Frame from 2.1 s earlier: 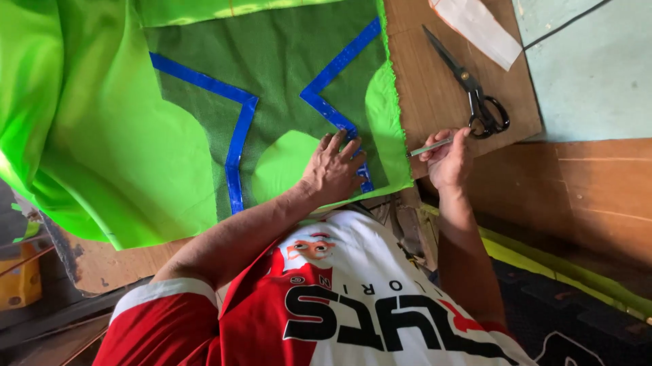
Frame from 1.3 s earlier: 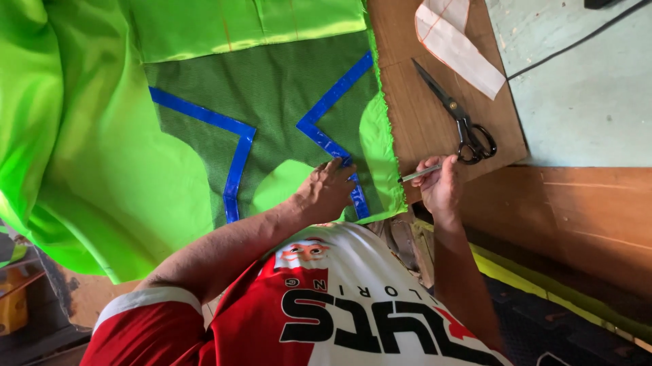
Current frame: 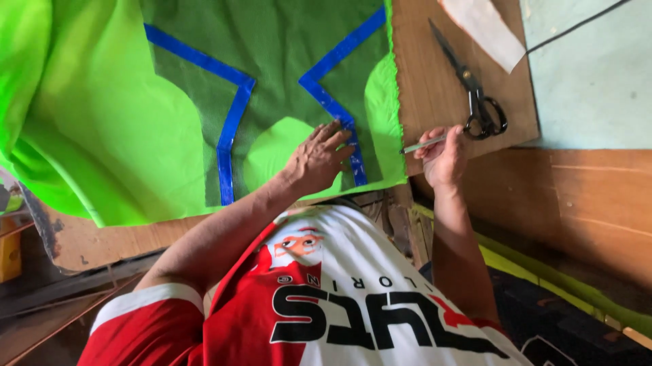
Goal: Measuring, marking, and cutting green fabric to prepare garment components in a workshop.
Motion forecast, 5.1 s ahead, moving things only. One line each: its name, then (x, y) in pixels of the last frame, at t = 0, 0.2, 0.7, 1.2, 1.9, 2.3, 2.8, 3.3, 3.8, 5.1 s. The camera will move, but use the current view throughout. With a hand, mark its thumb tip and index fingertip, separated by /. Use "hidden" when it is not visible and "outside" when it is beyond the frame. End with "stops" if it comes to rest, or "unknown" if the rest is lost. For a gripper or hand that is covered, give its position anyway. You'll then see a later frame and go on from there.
left hand: (344, 170)/(354, 150) (344, 168)/(354, 150) (343, 171)/(352, 154) (342, 171)/(353, 153) (340, 178)/(350, 158) (340, 185)/(349, 170) (343, 187)/(352, 170) (343, 189)/(350, 181) (344, 191)/(349, 186) (86, 201)/(42, 208)
right hand: (463, 128)/(432, 134) (464, 128)/(433, 134) (463, 129)/(433, 134) (464, 130)/(434, 136) (464, 130)/(435, 136) (459, 129)/(432, 136) (457, 130)/(431, 138) (455, 129)/(429, 138) (452, 127)/(429, 138) (446, 123)/(428, 134)

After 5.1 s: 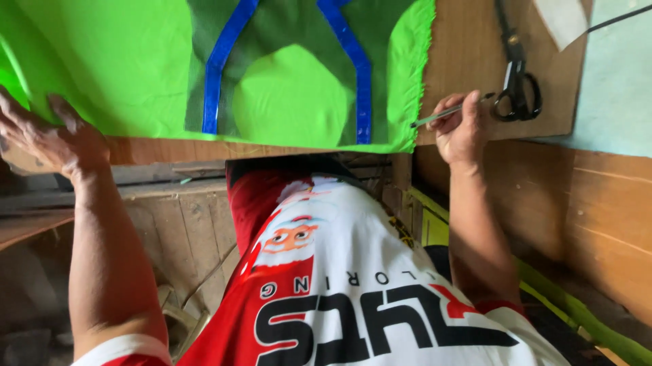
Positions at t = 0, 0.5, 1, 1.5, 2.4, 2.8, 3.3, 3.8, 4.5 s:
left hand: (48, 96)/outside (66, 101)/(5, 88) (61, 101)/(7, 86) (58, 102)/(14, 83) (68, 90)/outside (73, 100)/outside (60, 99)/outside (69, 107)/outside (73, 112)/(7, 83)

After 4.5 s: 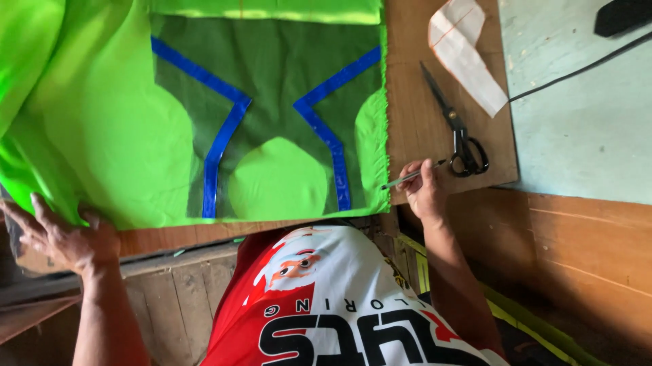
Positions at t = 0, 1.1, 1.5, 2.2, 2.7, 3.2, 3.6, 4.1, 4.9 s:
ballpoint pen: (412, 175) (426, 175) (424, 179) (327, 248) (312, 254) (300, 255) (288, 254) (284, 250) (290, 225)
left hand: (84, 212)/(27, 196) (82, 196)/(15, 197) (100, 215)/(73, 190) (185, 217)/(191, 203) (179, 217)/(182, 201) (174, 200)/(183, 185) (192, 172)/(205, 144) (229, 155)/(244, 134) (221, 170)/(242, 141)
right hand: (428, 162)/(412, 170) (439, 159)/(425, 168) (423, 177)/(433, 152) (322, 254)/(318, 231) (297, 254)/(299, 247) (285, 247)/(293, 244) (270, 246)/(276, 247) (264, 241)/(271, 244) (280, 219)/(281, 220)

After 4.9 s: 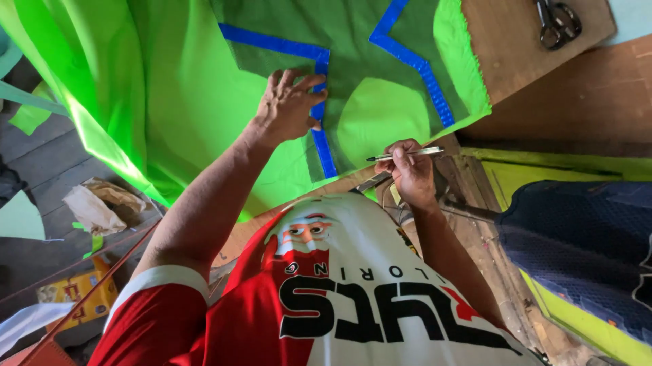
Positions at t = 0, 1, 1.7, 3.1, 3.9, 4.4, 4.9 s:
ballpoint pen: (406, 154) (403, 147) outside hidden outside outside outside
left hand: (318, 130)/(328, 95) (320, 120)/(325, 98) outside unknown
right hand: (396, 151)/(393, 153) (393, 142)/(388, 143) outside unknown

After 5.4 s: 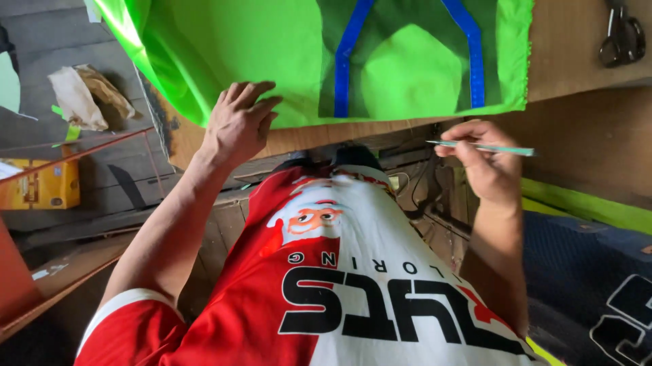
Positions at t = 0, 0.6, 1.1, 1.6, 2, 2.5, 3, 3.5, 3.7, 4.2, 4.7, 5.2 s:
ballpoint pen: (481, 147) (450, 163) (403, 149) (410, 158) (422, 170) (421, 180) (419, 176) (407, 171) (404, 170) (404, 170) (405, 158) (435, 107)
left hand: (277, 113)/(281, 101) (292, 134)/(294, 130) (286, 144)/(293, 130) (299, 111)/(305, 101) (325, 54)/(333, 33) (356, 34)/(365, 1) (354, 41)/(366, 3) (354, 44)/(369, 6) (354, 44)/(369, 7) outside outside outside
right hand: (460, 144)/(455, 132) (433, 158)/(429, 150) (386, 146)/(384, 138) (394, 154)/(386, 149) (410, 166)/(400, 161) (409, 175)/(399, 170) (406, 171)/(398, 166) (396, 166)/(388, 162) (392, 165)/(386, 161) (391, 164)/(386, 160) (392, 153)/(386, 147) (422, 103)/(416, 93)

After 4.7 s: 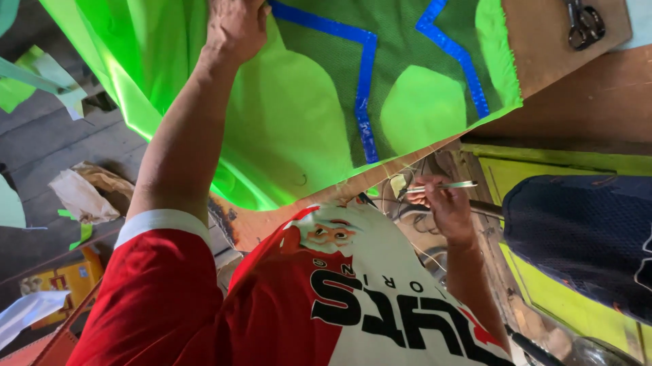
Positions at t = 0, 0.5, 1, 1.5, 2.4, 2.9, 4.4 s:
ballpoint pen: (440, 187) (461, 144) (556, 65) (539, 65) (539, 63) (581, 61) outside
right hand: (428, 186)/(419, 181) (448, 142)/(440, 135) (554, 64)/(548, 46) (537, 47)/(535, 40) (535, 41)/(532, 43) (579, 43)/(569, 48) outside

